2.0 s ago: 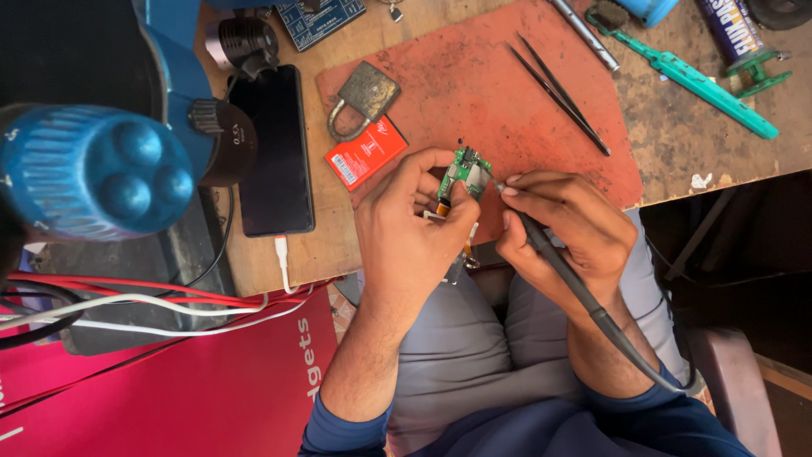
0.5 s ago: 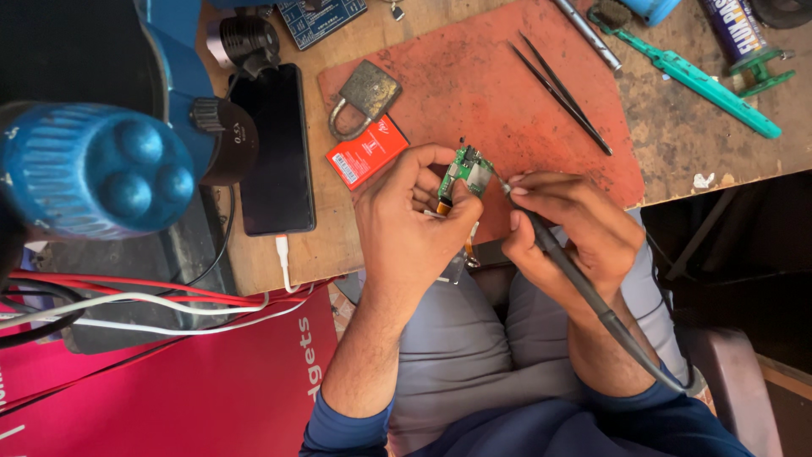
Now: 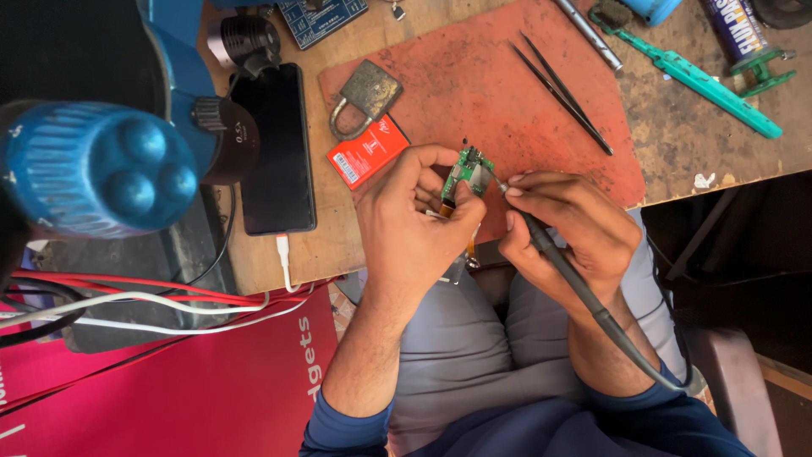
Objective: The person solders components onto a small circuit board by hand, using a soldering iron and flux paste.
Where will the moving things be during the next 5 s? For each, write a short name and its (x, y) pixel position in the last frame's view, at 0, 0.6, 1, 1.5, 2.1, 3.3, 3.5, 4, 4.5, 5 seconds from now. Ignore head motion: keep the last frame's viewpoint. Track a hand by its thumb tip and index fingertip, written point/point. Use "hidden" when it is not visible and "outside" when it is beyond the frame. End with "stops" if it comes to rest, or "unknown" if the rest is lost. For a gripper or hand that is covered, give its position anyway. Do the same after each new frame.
black corded soldering iron: (565, 267) (568, 268) (565, 267) (568, 268) (564, 267) (562, 268) (564, 268) (565, 269) (574, 273) (603, 263)
right hand: (510, 210)/(516, 192) (512, 209)/(517, 191) (509, 210)/(515, 193) (510, 210)/(516, 192) (506, 211)/(515, 190) (507, 210)/(512, 193) (509, 213)/(515, 193) (509, 210)/(515, 192) (518, 207)/(524, 186) (554, 191)/(566, 175)

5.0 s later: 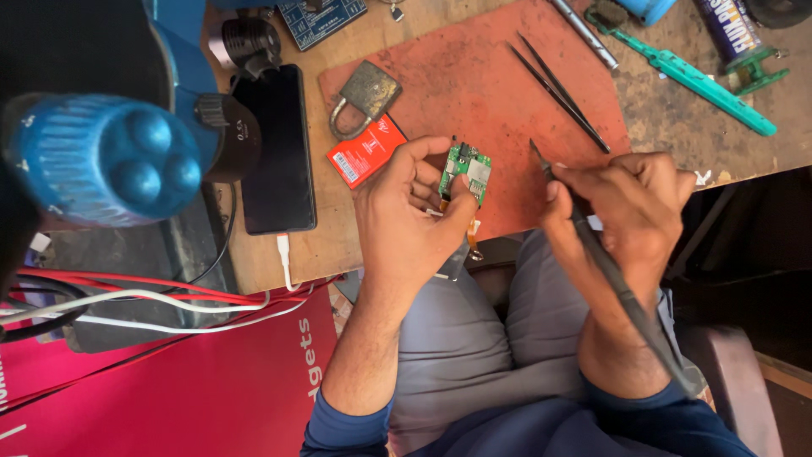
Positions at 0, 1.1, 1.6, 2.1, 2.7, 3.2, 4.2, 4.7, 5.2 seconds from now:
small green circuit board with attached display: (466, 174) (466, 174) (471, 178) (484, 172) (475, 179) (478, 177) stops
black corded soldering iron: (601, 259) (648, 272) (664, 263) (654, 242) (589, 267) (575, 271) (570, 262) stops
left hand: (465, 180)/(446, 146) (464, 180)/(454, 145) (468, 182)/(460, 144) (482, 185)/(467, 151) stops
right hand: (552, 189)/(564, 173) (581, 227)/(586, 199) (610, 182)/(619, 172) (609, 165)/(615, 162) (541, 207)/(556, 185) (525, 209)/(534, 193) (518, 206)/(529, 188) stops

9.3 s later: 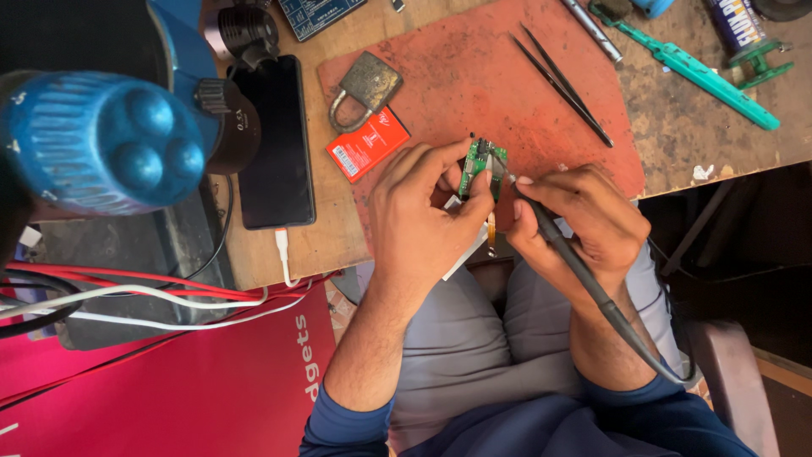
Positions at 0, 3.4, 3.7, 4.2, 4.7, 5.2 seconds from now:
small green circuit board with attached display: (483, 171) (500, 153) (500, 153) (500, 153) (507, 152) (511, 149)
black corded soldering iron: (574, 261) (707, 206) (663, 220) (608, 222) (616, 213) (613, 233)
mint-green solder wire spool: hidden (475, 21) (470, 247) (466, 231) (468, 157) hidden
left hand: (484, 176)/(470, 142) outside (495, 192)/(485, 171) (514, 206)/(509, 183) (503, 145)/(483, 151) (492, 144)/(489, 147)
right hand: (516, 199)/(528, 181) (689, 156)/(699, 133) (598, 180)/(645, 155) (532, 193)/(568, 158) (580, 165)/(600, 140) (556, 183)/(566, 164)

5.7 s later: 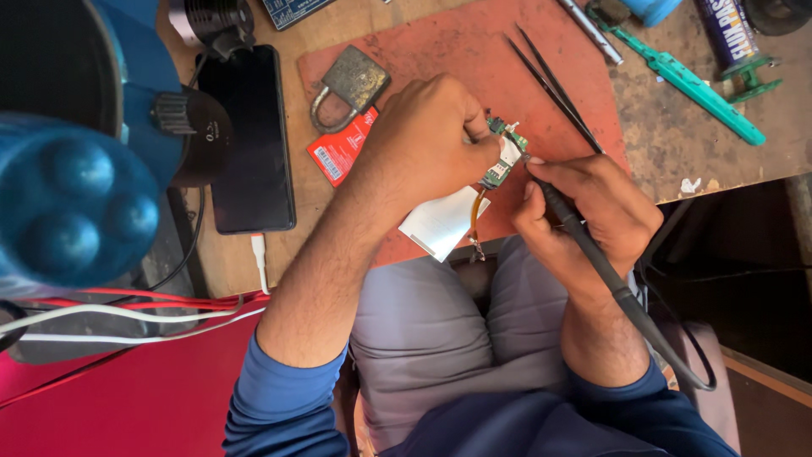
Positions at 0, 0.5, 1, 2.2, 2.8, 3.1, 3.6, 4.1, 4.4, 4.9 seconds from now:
black corded soldering iron: (585, 242) (577, 249) (567, 250) (570, 246) (568, 246) (569, 245) (572, 248) (572, 249) (569, 249) (565, 250)

